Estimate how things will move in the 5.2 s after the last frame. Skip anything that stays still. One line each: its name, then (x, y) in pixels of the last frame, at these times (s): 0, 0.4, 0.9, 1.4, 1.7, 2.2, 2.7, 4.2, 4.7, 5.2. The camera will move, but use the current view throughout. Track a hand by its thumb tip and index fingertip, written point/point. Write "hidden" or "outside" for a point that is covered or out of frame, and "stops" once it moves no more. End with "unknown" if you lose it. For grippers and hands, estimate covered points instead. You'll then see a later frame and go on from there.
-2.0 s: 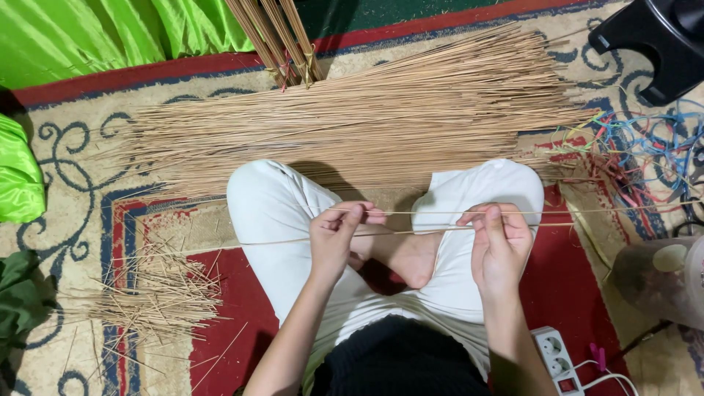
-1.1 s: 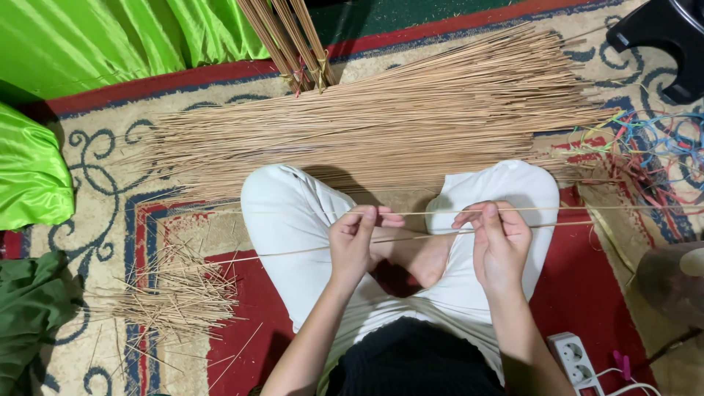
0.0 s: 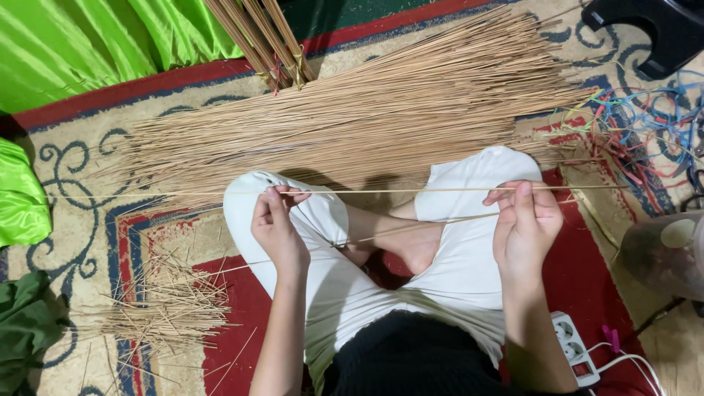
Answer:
thin tan palm-rib stick: (341, 191) (312, 211) (282, 201) (309, 202) (331, 191) (468, 184) (483, 205) (472, 189) (500, 188) (519, 184)
left hand: (269, 191)/(286, 191) (369, 206)/(380, 201) (329, 199)/(341, 192) (357, 201)/(365, 190) (310, 192)/(322, 182) (306, 190)/(316, 183) (364, 205)/(375, 198) (291, 194)/(297, 182) (375, 204)/(361, 187) (305, 201)/(304, 195)
right hand: (525, 187)/(511, 187) (473, 198)/(456, 200) (530, 192)/(502, 191) (476, 196)/(463, 192) (549, 185)/(545, 175) (524, 182)/(533, 175) (453, 203)/(457, 200) (505, 189)/(518, 178) (450, 193)/(493, 184) (525, 180)/(558, 182)

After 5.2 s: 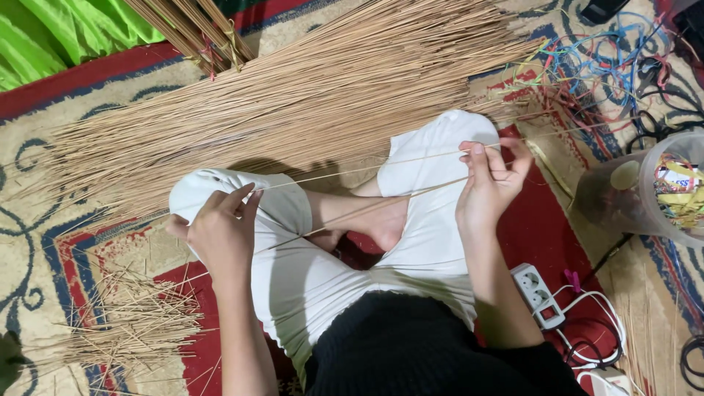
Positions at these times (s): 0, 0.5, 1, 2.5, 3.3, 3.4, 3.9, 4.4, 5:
thin tan palm-rib stick: (468, 152) (347, 201) (337, 212) stops
thin tan palm-rib stick: hidden hidden hidden hidden (296, 130) (292, 134) (228, 187) (207, 195) (245, 179)
left hand: (253, 196)/(249, 190) (323, 213)/(325, 208) (332, 220)/(339, 215) (322, 159)/(319, 143) (306, 130)/(298, 121) (292, 140)/(286, 134) (304, 174)/(309, 162) (300, 178)/(316, 172) (300, 176)/(315, 172)
right hand: (477, 144)/(509, 143) (420, 181)/(421, 175) (421, 189)/(422, 183) (382, 126)/(382, 133) (456, 80)/(468, 76) (485, 83)/(513, 94) (456, 152)/(443, 150) (464, 153)/(435, 161) (458, 151)/(432, 166)

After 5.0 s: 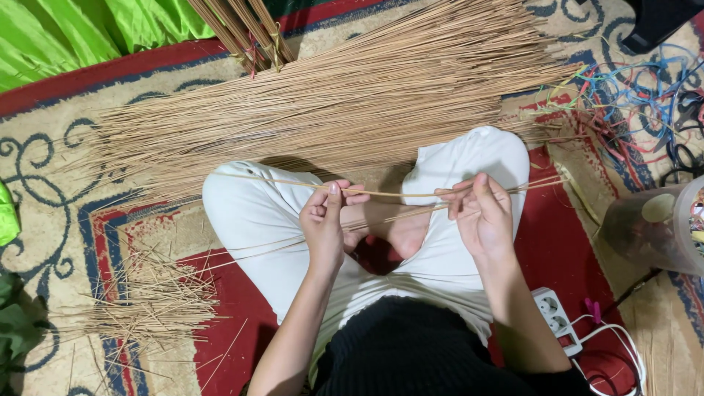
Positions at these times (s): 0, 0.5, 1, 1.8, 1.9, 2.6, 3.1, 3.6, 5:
thin tan palm-rib stick: (280, 181) (334, 197) (385, 191) (432, 180) (432, 184) (429, 180) (429, 197) (462, 178) (478, 185)
left hand: (333, 184)/(347, 182) (347, 187)/(362, 190) (344, 186)/(362, 193) (306, 182)/(329, 182) (322, 188)/(344, 188) (325, 184)/(345, 180) (353, 195)/(376, 198) (321, 186)/(343, 184) (336, 194)/(352, 188)
right hand: (488, 175)/(461, 186) (494, 169)/(470, 174) (477, 174)/(454, 179) (562, 165)/(528, 171) (510, 169)/(503, 176) (517, 168)/(514, 162) (447, 188)/(452, 185) (505, 169)/(513, 166) (459, 185)/(467, 181)

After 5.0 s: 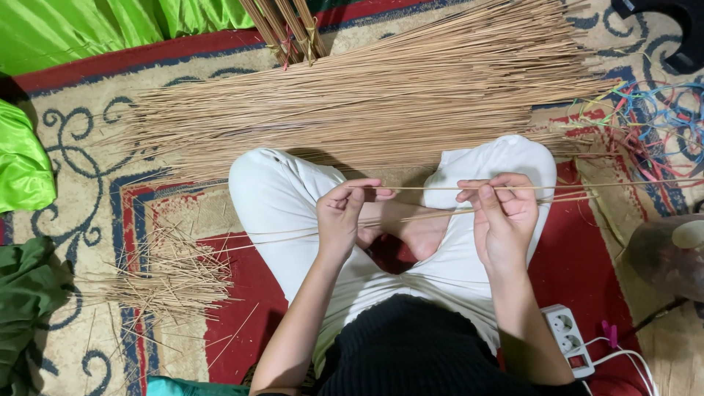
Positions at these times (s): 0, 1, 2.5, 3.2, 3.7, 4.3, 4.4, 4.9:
thin tan palm-rib stick: (506, 187) (508, 194) (457, 188) (425, 193) (426, 180) (398, 191) (397, 182) (348, 199)
left hand: (363, 183)/(378, 180) (393, 195)/(402, 194) (383, 186)/(397, 188) (377, 186)/(390, 193) (358, 177)/(368, 179) (379, 187)/(391, 189) (351, 174)/(365, 177) (383, 188)/(396, 189)
right hand: (486, 186)/(495, 183) (460, 186)/(462, 184) (463, 187)/(476, 181) (456, 191)/(466, 186) (488, 176)/(492, 173) (470, 184)/(470, 180) (491, 176)/(490, 171) (454, 189)/(464, 186)

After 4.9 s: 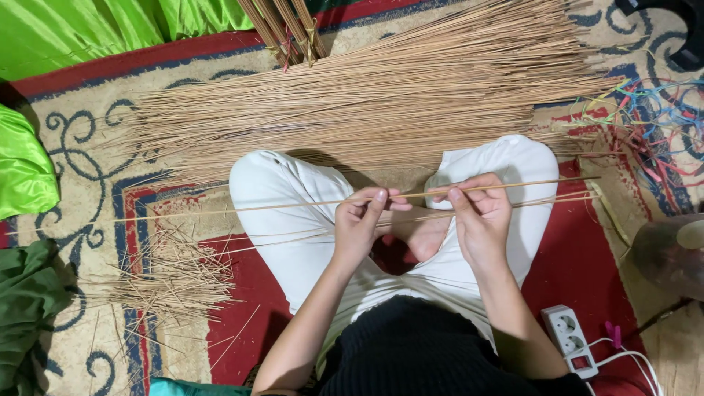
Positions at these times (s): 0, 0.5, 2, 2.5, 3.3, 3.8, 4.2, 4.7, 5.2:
thin tan palm-rib stick: (347, 201) (340, 196) (264, 207) (252, 207) (266, 198) (343, 177) (382, 178) (441, 193) (447, 185)
left hand: (382, 190)/(395, 191) (380, 189)/(393, 190) (381, 192)/(388, 185) (384, 191)/(393, 186) (367, 183)/(381, 182) (335, 172)/(351, 170) (346, 174)/(360, 169) (374, 186)/(383, 183) (347, 179)/(363, 177)
right hand: (453, 191)/(464, 188) (460, 191)/(466, 188) (474, 184)/(460, 177) (458, 188)/(463, 184) (520, 177)/(498, 176) (545, 167)/(539, 164) (487, 175)/(492, 173) (447, 194)/(459, 193) (477, 189)/(489, 192)

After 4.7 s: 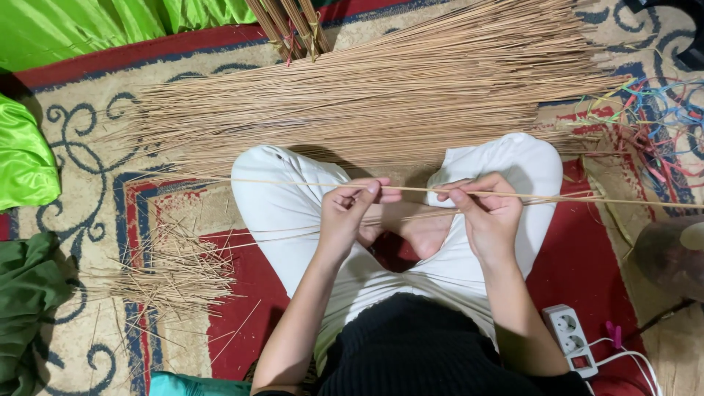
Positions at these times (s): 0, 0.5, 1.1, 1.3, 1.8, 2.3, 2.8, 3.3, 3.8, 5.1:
thin tan palm-rib stick: (445, 191) (451, 183) (450, 191) (461, 175) (517, 198) (515, 196) (517, 193) (518, 206) (519, 197) (510, 178)
left hand: (377, 184)/(386, 181) (350, 176)/(366, 174) (389, 189)/(399, 184) (338, 170)/(351, 165) (377, 188)/(391, 183) (379, 185)/(391, 183) (374, 185)/(385, 179) (371, 186)/(384, 178) (372, 184)/(382, 179) (366, 181)/(375, 176)
right hand: (451, 192)/(464, 191) (481, 188)/(493, 191) (452, 191)/(463, 189) (514, 176)/(525, 176) (461, 192)/(470, 190) (461, 192)/(470, 190) (469, 193)/(483, 190) (462, 193)/(474, 195) (463, 191)/(473, 190) (475, 181)/(482, 180)

